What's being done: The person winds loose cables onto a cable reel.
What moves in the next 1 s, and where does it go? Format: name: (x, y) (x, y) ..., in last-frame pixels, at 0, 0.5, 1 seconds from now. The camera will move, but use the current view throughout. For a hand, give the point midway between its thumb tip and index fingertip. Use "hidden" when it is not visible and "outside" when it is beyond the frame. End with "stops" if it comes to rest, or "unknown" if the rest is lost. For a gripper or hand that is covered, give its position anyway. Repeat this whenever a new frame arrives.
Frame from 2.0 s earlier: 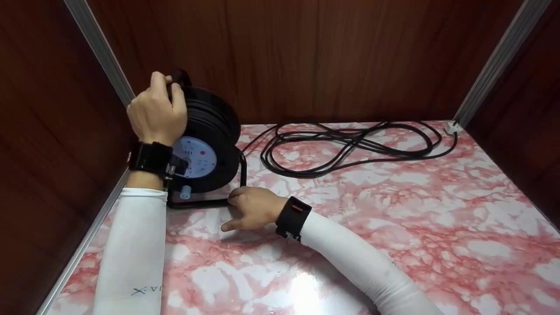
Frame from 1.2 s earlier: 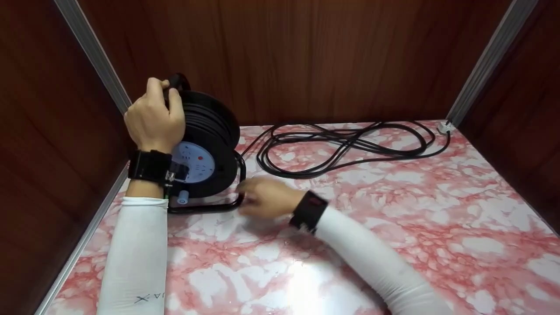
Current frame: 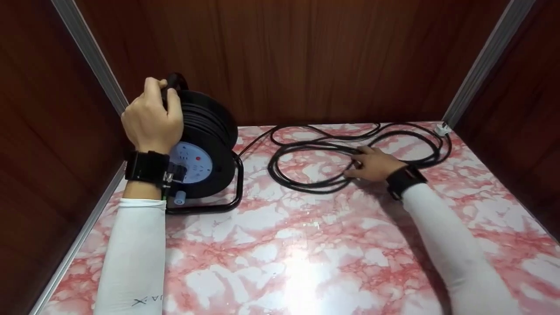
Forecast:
black power cable with white plug: (359, 157) (371, 163) (369, 164)
right hand: (353, 163) (366, 160) (344, 140)

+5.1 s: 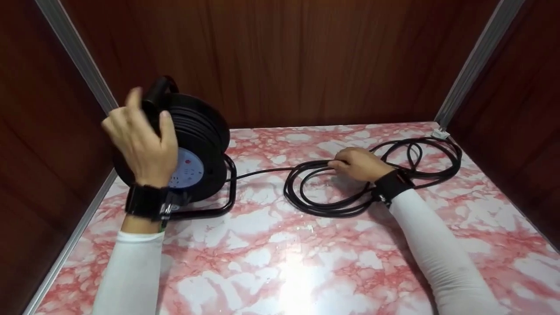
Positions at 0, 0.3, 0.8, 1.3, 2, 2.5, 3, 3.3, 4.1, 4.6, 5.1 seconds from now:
left hand: (153, 100) (180, 152) (186, 205) (183, 201) (183, 201) (169, 197) (135, 172) (130, 155) (175, 138) (184, 142) (201, 147)
right hand: (337, 164) (336, 164) (340, 164) (347, 167) (351, 172) (344, 173) (340, 171) (333, 173) (304, 175) (332, 166) (355, 159)

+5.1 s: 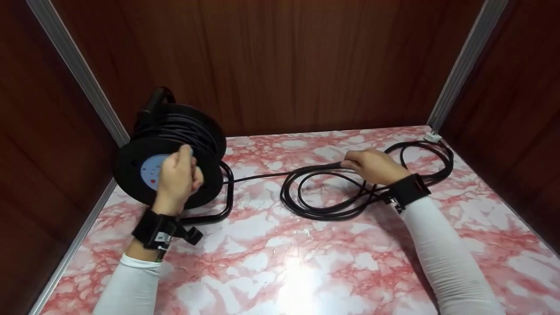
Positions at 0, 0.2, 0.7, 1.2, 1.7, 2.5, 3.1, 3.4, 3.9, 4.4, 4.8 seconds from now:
left hand: (197, 154) (216, 166) (221, 189) (216, 201) (199, 208) (183, 209) (180, 208) (168, 208) (144, 190) (129, 165) (148, 152)
right hand: (349, 163) (334, 169) (314, 182) (340, 166) (329, 173) (342, 168) (354, 161) (343, 164) (325, 178) (307, 182) (305, 182)

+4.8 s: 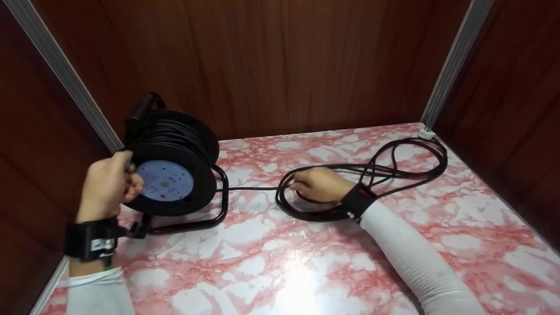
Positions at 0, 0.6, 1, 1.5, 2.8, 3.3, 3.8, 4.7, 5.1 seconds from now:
left hand: (138, 159) (145, 161) (168, 155) (178, 158) (214, 183) (215, 200) (200, 213) (163, 216) (154, 213)
right hand: (299, 183) (323, 164) (312, 172) (309, 172) (304, 183) (313, 179) (329, 171) (325, 173) (329, 171)

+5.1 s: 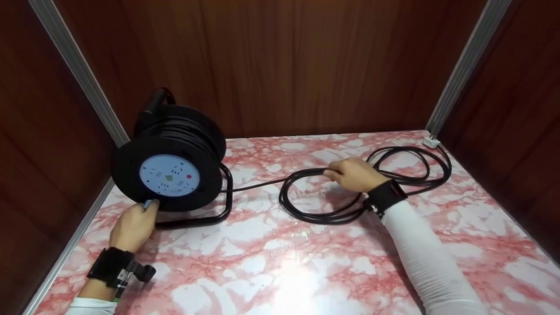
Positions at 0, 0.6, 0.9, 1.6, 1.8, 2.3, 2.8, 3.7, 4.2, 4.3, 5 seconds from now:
left hand: (159, 206) (137, 187) (132, 173) (157, 151) (163, 151) (178, 150) (202, 158) (221, 195) (207, 209) (203, 210) (179, 211)
right hand: (333, 173) (324, 183) (325, 182) (324, 181) (325, 181) (336, 168) (324, 177) (329, 171) (326, 173) (326, 173) (340, 164)

